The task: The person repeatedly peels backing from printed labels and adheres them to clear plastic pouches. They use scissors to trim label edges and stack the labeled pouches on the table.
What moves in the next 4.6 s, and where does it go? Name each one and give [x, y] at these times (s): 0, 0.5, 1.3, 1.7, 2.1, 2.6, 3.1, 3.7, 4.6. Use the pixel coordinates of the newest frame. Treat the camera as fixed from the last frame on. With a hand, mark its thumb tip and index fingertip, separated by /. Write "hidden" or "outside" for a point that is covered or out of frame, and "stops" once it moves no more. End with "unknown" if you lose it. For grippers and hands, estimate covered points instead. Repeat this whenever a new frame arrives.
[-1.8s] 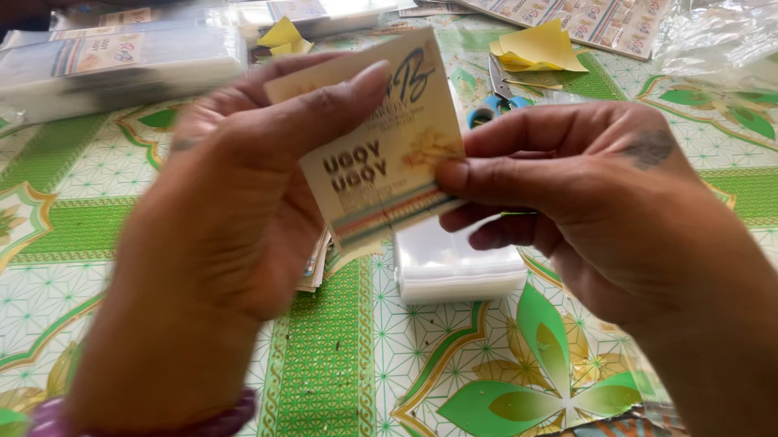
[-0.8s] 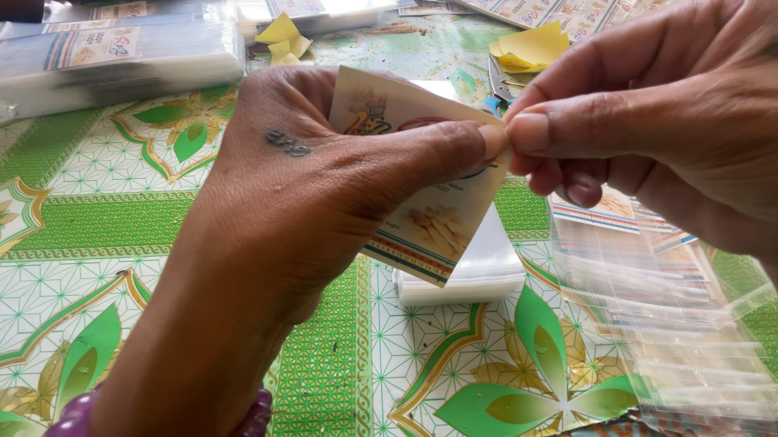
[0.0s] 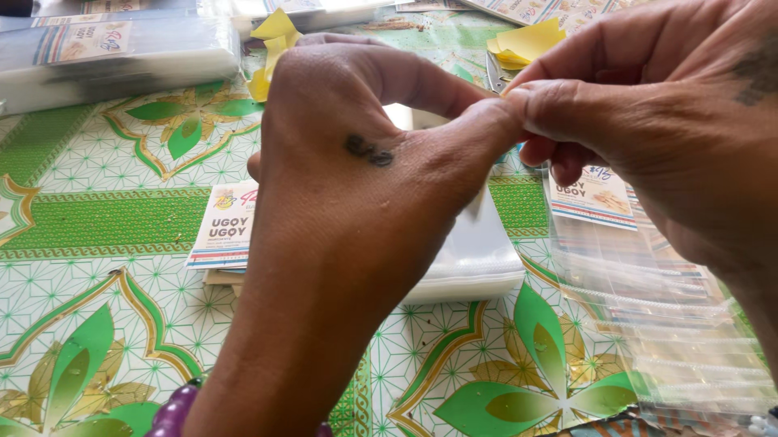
printed Ugoy Ugoy label: [444, 152] [415, 59] [418, 73] [442, 112] [440, 142] [438, 150] [445, 155] [434, 155] [433, 165]
clear plastic pouch: [468, 231] [468, 231] [468, 231] [468, 231] [468, 231] [468, 231] [468, 231] [468, 231] [443, 199]
left hand: [511, 109]/[479, 130] [336, 52]/[349, 76] [369, 39]/[370, 55] [411, 115]/[398, 126] [407, 148]/[386, 149] [418, 161]/[375, 135] [407, 205]/[409, 138] [423, 195]/[415, 151] [409, 151]/[409, 144]
right hand: [525, 80]/[524, 80] [583, 53]/[581, 69] [449, 77]/[471, 66] [497, 116]/[503, 120] [479, 147]/[488, 150] [468, 166]/[495, 134] [459, 232]/[447, 150] [455, 258]/[478, 245] [455, 261]/[453, 259]

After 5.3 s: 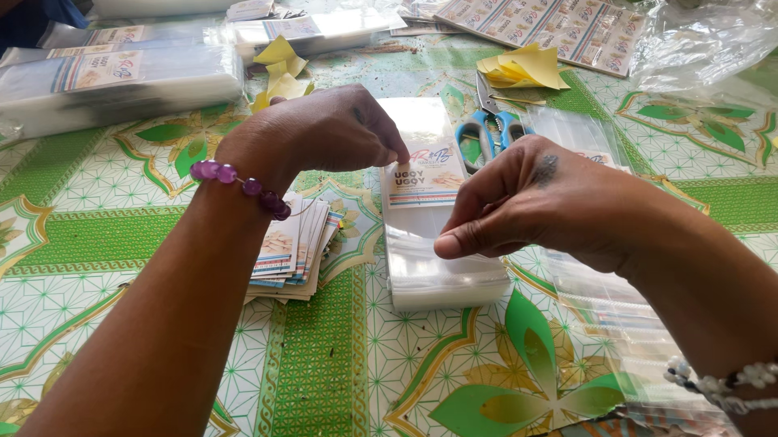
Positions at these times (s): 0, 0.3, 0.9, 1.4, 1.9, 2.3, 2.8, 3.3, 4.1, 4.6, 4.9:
printed Ugoy Ugoy label: [424, 172] [421, 175] [421, 176] [430, 171] [613, 189] stops
printed Ugoy Ugoy label: [275, 243] [275, 243] [275, 243] [275, 243] [275, 243] [275, 243] [254, 240] [324, 171] [366, 168] [382, 166] [397, 145]
clear plastic pouch: [428, 202] [425, 202] [426, 201] [434, 193] [629, 240] stops
left hand: [382, 162]/[406, 158] [380, 164]/[404, 159] [378, 168]/[402, 160] [396, 112]/[404, 108] [322, 57]/[334, 94] [349, 74]/[399, 82] [259, 228]/[224, 199] [277, 103]/[287, 95] [404, 119]/[420, 121] [429, 139]/[428, 149] [430, 121]/[393, 95]
right hand: [447, 249]/[447, 249] [447, 257]/[442, 250] [444, 254]/[449, 240] [505, 152]/[494, 147] [591, 247]/[598, 180] [467, 121]/[453, 136] [427, 157]/[419, 143] [391, 161]/[392, 156] [476, 103]/[463, 121] [469, 127]/[462, 128] [460, 111]/[463, 116]

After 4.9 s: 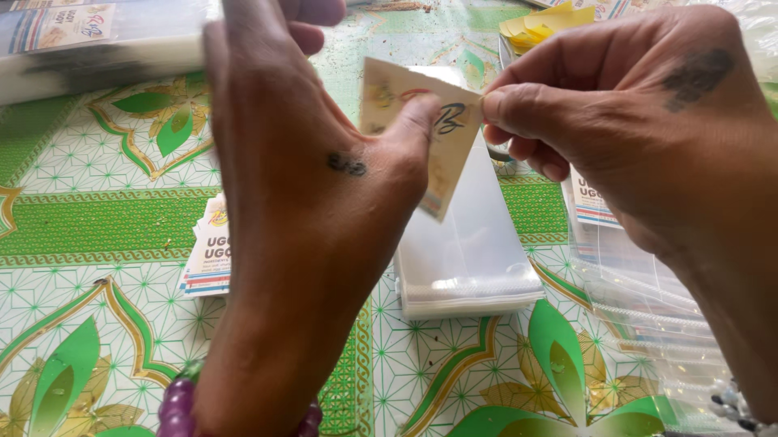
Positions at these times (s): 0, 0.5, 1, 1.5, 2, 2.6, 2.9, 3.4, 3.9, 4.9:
printed Ugoy Ugoy label: [419, 134] [440, 167] [453, 165] [455, 159] [466, 74] [455, 99] [426, 103] [458, 70] [446, 145] [445, 158]
yellow label backing paper: hidden hidden hidden hidden [531, 92] [559, 32] [571, 31] stops
left hand: [466, 105]/[416, 69] [476, 103]/[472, 115] [455, 59]/[471, 84] [500, 122]/[495, 135] [364, 54]/[382, 71] [368, 57]/[386, 75] [349, 47]/[356, 76] [405, 74]/[398, 99] [407, 160]/[392, 168] [407, 190]/[396, 159]
right hand: [496, 90]/[498, 96] [494, 92]/[496, 93] [537, 90]/[527, 106] [515, 110]/[517, 105] [583, 100]/[532, 117] [578, 14]/[575, 15] [517, 82]/[530, 61] [525, 84]/[533, 84] [492, 147]/[499, 149] [493, 181]/[485, 132]

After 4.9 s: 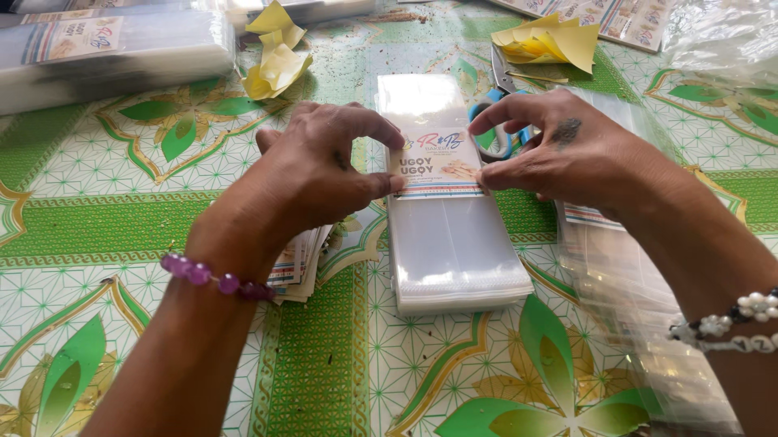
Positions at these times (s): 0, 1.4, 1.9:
printed Ugoy Ugoy label: [438, 161] [652, 193] [652, 193]
printed Ugoy Ugoy label: [282, 257] [282, 257] [237, 215]
left hand: [401, 191]/[390, 162] [277, 147]/[263, 116] [246, 196]/[234, 180]
right hand: [484, 183]/[476, 137] [607, 261]/[584, 216] [574, 164]/[551, 144]

